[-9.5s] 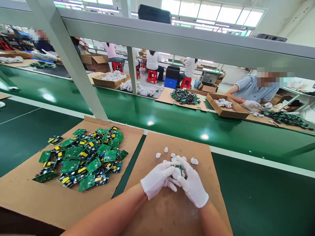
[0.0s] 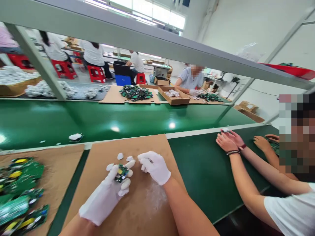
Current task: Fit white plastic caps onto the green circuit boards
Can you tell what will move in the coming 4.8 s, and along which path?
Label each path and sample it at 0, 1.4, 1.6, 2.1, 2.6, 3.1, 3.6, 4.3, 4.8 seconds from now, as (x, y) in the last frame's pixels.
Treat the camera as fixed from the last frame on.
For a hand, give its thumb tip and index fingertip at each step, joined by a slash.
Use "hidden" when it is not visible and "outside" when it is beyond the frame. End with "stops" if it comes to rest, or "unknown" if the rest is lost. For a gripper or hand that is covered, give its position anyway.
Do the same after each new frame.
green circuit board: (122, 173) (123, 171) (125, 168) (127, 171) (126, 171) (127, 171) (127, 170) (131, 173) (131, 177)
white plastic cap: (141, 161) (135, 172) (132, 169) (134, 170) (130, 172) (129, 174) (129, 174) hidden hidden
left hand: (123, 163)/(131, 163) (130, 171)/(131, 159) (128, 171)/(132, 159) (130, 171)/(135, 161) (128, 168)/(134, 171) (131, 170)/(136, 174) (128, 169)/(136, 172) (130, 171)/(138, 171) (131, 174)/(140, 166)
right hand: (143, 159)/(139, 161) (136, 172)/(137, 169) (135, 172)/(131, 167) (135, 170)/(137, 169) (133, 174)/(127, 164) (129, 179)/(126, 174) (130, 177)/(130, 159) (136, 167)/(129, 165) (135, 171)/(130, 162)

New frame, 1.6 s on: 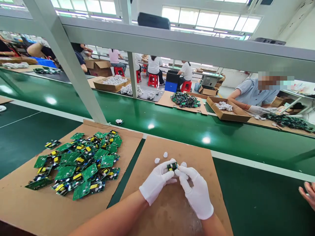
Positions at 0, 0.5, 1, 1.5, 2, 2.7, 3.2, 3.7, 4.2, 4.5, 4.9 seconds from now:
green circuit board: (172, 167) (173, 171) (173, 171) (175, 171) (175, 171) (179, 176) (178, 179) (179, 173) (177, 175) (176, 174) (178, 173)
white plastic cap: (178, 172) (177, 173) (177, 174) (176, 176) (176, 175) hidden hidden (179, 177) (177, 180) (178, 178) (178, 176)
left hand: (176, 172)/(178, 161) (179, 173)/(181, 165) (178, 169)/(181, 175) (181, 173)/(182, 179) (179, 171)/(183, 177) (180, 173)/(185, 177) (181, 177)/(187, 172) (180, 174)/(187, 169) (184, 179)/(186, 182) (180, 173)/(185, 180) (180, 174)/(183, 179)
right hand: (181, 176)/(177, 170) (179, 173)/(181, 173) (178, 177)/(175, 165) (174, 179)/(172, 173) (176, 178)/(178, 161) (183, 172)/(175, 166) (180, 175)/(177, 164) (178, 176)/(179, 161) (180, 173)/(170, 170) (179, 172)/(170, 169) (175, 177)/(171, 169)

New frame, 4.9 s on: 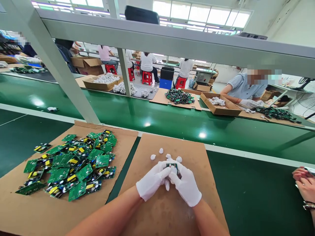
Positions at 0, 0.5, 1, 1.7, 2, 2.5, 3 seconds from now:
green circuit board: (172, 167) (172, 165) (172, 167) (175, 166) (170, 157) (164, 129) (157, 129)
white plastic cap: (173, 170) (172, 169) (173, 171) (171, 168) (168, 158) (164, 127) (156, 127)
left hand: (174, 168)/(178, 172) (176, 169)/(180, 169) (179, 173)/(182, 171) (171, 162)/(176, 165) (169, 154)/(170, 151) (166, 126)/(163, 127) (154, 140)/(154, 134)
right hand: (170, 171)/(167, 164) (176, 165)/(167, 163) (177, 164)/(168, 163) (179, 165)/(174, 156) (184, 164)/(180, 160) (184, 157)/(181, 156) (181, 161)/(179, 165)

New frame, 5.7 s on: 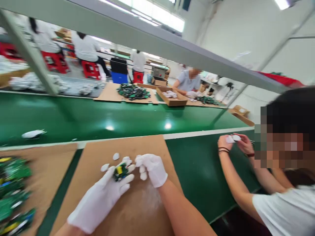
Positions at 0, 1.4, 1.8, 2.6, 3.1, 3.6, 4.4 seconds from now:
green circuit board: hidden (123, 178) (123, 171) (122, 169) (124, 172) (119, 172) (125, 171)
white plastic cap: (139, 161) (131, 180) (133, 170) (129, 169) (130, 169) (125, 173) (126, 176)
right hand: (142, 156)/(138, 163) (133, 185)/(130, 193) (133, 173)/(133, 165) (131, 174)/(126, 171) (131, 172)/(127, 160) (126, 180)/(119, 169) (125, 176)/(123, 164)

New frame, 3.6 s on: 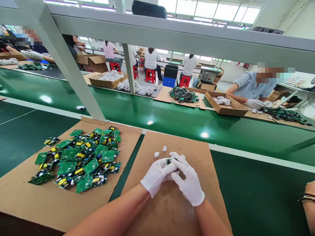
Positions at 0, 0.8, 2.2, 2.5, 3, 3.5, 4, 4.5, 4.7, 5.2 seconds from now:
green circuit board: (170, 162) (175, 163) (176, 169) (174, 167) (177, 163) (179, 161) (179, 161) (178, 163) stops
white plastic cap: (174, 165) (176, 167) (176, 173) (175, 171) (177, 167) (179, 165) (179, 166) (179, 168) stops
left hand: (178, 164)/(180, 163) (176, 163)/(182, 162) (184, 176)/(186, 173) (182, 172)/(184, 173) (181, 166)/(186, 167) (179, 164)/(185, 163) (179, 163)/(184, 164) (182, 168)/(185, 164) (181, 169)/(186, 164) (180, 167)/(184, 167)
right hand: (173, 171)/(170, 159) (174, 167)/(172, 156) (175, 167)/(171, 160) (179, 165)/(171, 159) (178, 164)/(171, 162) (180, 162)/(173, 166) (179, 163)/(174, 169) (184, 161)/(173, 158) (180, 164)/(172, 157) (181, 163)/(170, 160)

